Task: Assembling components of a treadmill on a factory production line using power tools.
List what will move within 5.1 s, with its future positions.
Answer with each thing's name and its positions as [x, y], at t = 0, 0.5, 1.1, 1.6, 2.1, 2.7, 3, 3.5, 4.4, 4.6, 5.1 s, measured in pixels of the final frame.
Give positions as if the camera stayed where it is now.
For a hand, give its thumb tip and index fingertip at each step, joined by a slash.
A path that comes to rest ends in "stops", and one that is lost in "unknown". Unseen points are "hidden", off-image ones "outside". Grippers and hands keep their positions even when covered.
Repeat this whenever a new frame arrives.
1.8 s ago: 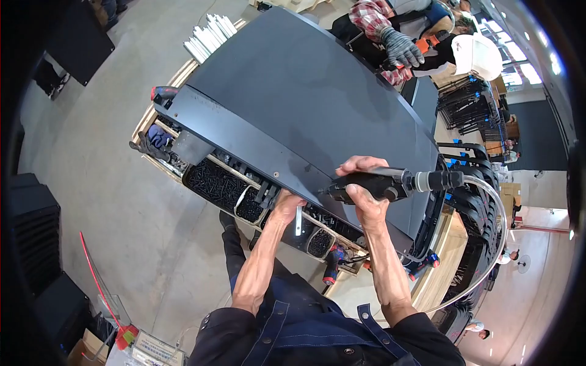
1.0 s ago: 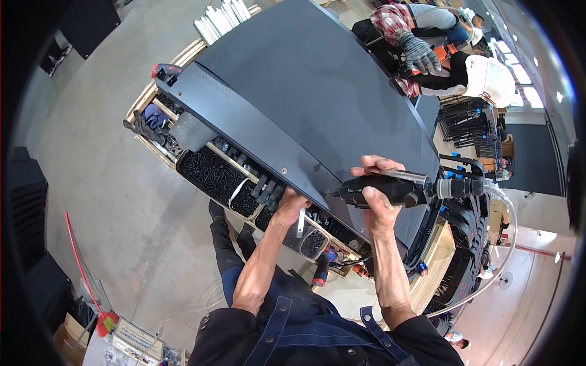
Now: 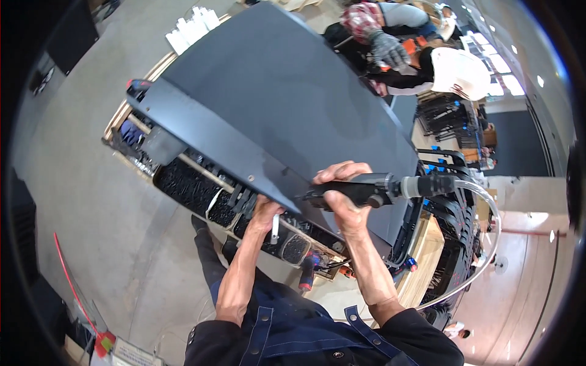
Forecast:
black pneumatic screwdriver: [371, 190] [367, 190] [367, 192] [367, 190] [363, 188] [380, 194] [395, 283] [405, 329] [363, 276] [375, 275] [375, 275]
small flat silver wrench: [275, 228] [264, 228] [265, 226] [279, 227] [274, 232] [212, 200] [185, 188] stops
orange pneumatic screwdriver: [345, 271] [345, 271] [345, 271] [345, 271] [345, 271] [345, 271] [345, 271] [345, 271] [345, 271] [345, 271] [304, 275]
left hand: [285, 196]/[283, 195] [285, 196]/[285, 194] [285, 195]/[283, 195] [280, 186]/[282, 191] [280, 199]/[283, 201] [208, 194]/[206, 184] [281, 195]/[286, 199] [246, 171]/[250, 174] [220, 177]/[208, 154] [227, 180]/[217, 160] [256, 258]/[251, 264]
right hand: [325, 195]/[342, 175] [325, 195]/[343, 171] [324, 197]/[342, 176] [323, 197]/[339, 171] [328, 192]/[344, 158] [341, 190]/[363, 172] [361, 279]/[377, 273] [385, 322]/[382, 327] [347, 273]/[348, 272] [362, 291]/[361, 290] [313, 274]/[315, 274]

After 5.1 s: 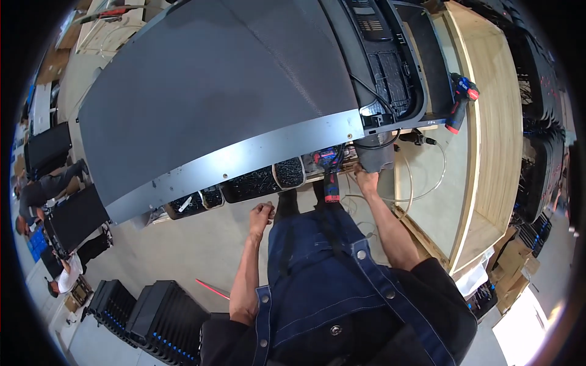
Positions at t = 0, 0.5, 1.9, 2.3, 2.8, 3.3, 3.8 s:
orange pneumatic screwdriver: [357, 168] hidden [424, 243] [381, 260] [349, 209] [399, 188] [440, 169]
left hand: [268, 202]/[272, 208] [256, 192]/[253, 191] [256, 176]/[260, 175] [243, 189]/[247, 184] [263, 205]/[272, 197] [297, 198]/[304, 188] [351, 138]/[364, 137]
right hand: [358, 166]/[364, 162] [406, 167]/[401, 161] [463, 236]/[447, 217] [390, 256]/[414, 216] [327, 224]/[338, 188] [396, 198]/[403, 166] [408, 174]/[437, 144]

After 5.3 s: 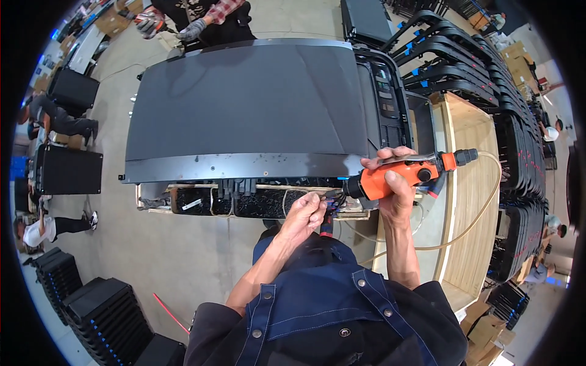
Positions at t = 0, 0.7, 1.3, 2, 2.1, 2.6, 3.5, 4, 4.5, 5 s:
orange pneumatic screwdriver: [398, 177] [339, 177] [274, 155] [268, 162] [269, 163] [257, 163] [157, 161] [156, 158] [161, 162] [157, 166]
left hand: [315, 196]/[321, 198] [277, 183]/[284, 188] [264, 203]/[273, 203] [231, 202]/[238, 197] [227, 202]/[235, 197] [219, 200]/[221, 193] [201, 201]/[205, 199] [175, 198]/[190, 197] [169, 206]/[180, 197] [161, 205]/[167, 205]
right hand: [388, 174]/[396, 149] [319, 171]/[335, 149] [248, 164]/[248, 149] [252, 165]/[262, 136] [257, 163]/[265, 135] [246, 158]/[258, 137] [154, 175]/[147, 158] [152, 172]/[148, 154] [153, 168]/[157, 144] [150, 170]/[153, 147]

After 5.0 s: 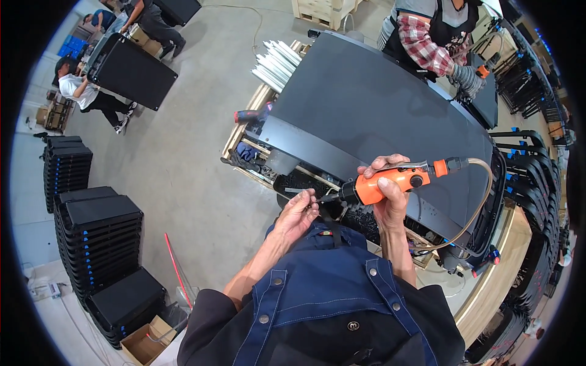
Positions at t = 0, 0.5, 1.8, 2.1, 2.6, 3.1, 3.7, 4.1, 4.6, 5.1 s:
orange pneumatic screwdriver: [392, 182] [345, 157] [242, 100] [256, 105] [262, 109] [256, 112] [378, 178] [414, 289] [437, 300] [432, 300]
left hand: [303, 191]/[310, 194] [283, 165]/[292, 170] [263, 163]/[275, 179] [262, 158]/[276, 171] [259, 162]/[273, 174] [253, 161]/[268, 172] [307, 193]/[312, 202] [357, 222]/[358, 224] [374, 229]/[371, 229] [440, 288]/[441, 282]
right hand: [381, 181]/[391, 158] [333, 155]/[352, 133] [225, 122]/[227, 98] [242, 118]/[249, 95] [248, 122]/[252, 101] [242, 132]/[238, 116] [366, 172]/[389, 159] [432, 289]/[424, 287] [446, 299]/[440, 299] [442, 301]/[437, 298]

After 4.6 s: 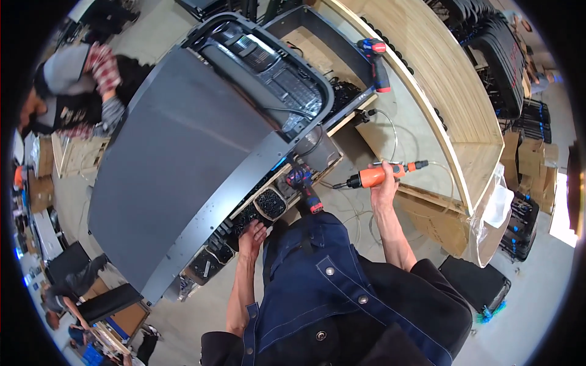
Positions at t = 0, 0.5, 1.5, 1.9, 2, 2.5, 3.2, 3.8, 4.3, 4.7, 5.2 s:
orange pneumatic screwdriver: [380, 175] [378, 178] [340, 131] [334, 137] [334, 137] [334, 137] hidden hidden hidden hidden hidden
steel roller with black pulley: hidden hidden hidden hidden hidden [437, 142] [428, 153] [446, 107] [419, 120] [346, 152] [345, 120]
black rubber drive belt: hidden hidden hidden hidden hidden hidden hidden hidden hidden [301, 83] [322, 52]
left hand: [253, 223]/[257, 219] [342, 196]/[340, 184] [292, 214]/[293, 217] [315, 206]/[316, 207] [332, 193]/[332, 194] [444, 121]/[443, 118] [437, 125]/[439, 122] [447, 103]/[440, 100] [409, 119]/[376, 97] [359, 147]/[347, 144] [349, 107]/[333, 104]
right hand: [387, 162]/[386, 165] [390, 163]/[382, 167] [355, 131]/[360, 125] [336, 181]/[336, 174] [355, 188]/[352, 179] [432, 145]/[431, 147] [419, 152]/[419, 160] [447, 126]/[446, 131] [375, 128]/[367, 124] [304, 82]/[314, 85] [328, 44]/[321, 46]

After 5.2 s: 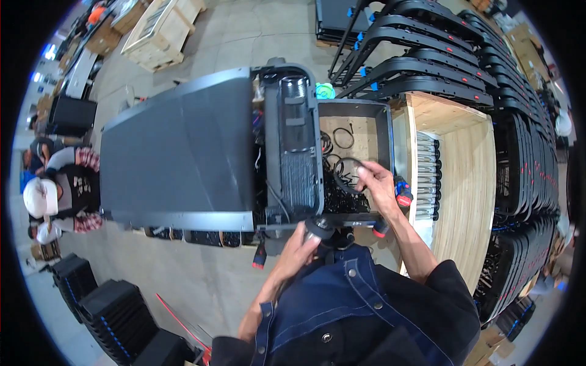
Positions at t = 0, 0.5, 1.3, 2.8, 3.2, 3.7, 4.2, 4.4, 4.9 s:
steel roller with black pulley: [309, 242] [305, 256] [223, 101] [248, 139] [268, 140] [277, 139] stops
black rubber drive belt: [350, 175] [314, 252] [309, 84] [235, 67] [272, 60] [278, 63] hidden hidden hidden
left hand: [318, 239]/[317, 222] [311, 256]/[305, 227] [286, 98]/[278, 87] [259, 223]/[255, 223] [274, 230]/[270, 228] [283, 222]/[278, 224] [276, 222]/[266, 223] [274, 218]/[266, 221] [274, 219]/[266, 217]
right hand: [359, 173]/[356, 168] [313, 265]/[313, 253] [296, 84]/[307, 83] [240, 61]/[252, 67] [274, 58]/[286, 65] [283, 59]/[291, 67] [323, 82]/[324, 83] [338, 179]/[339, 180] [344, 195]/[345, 193]

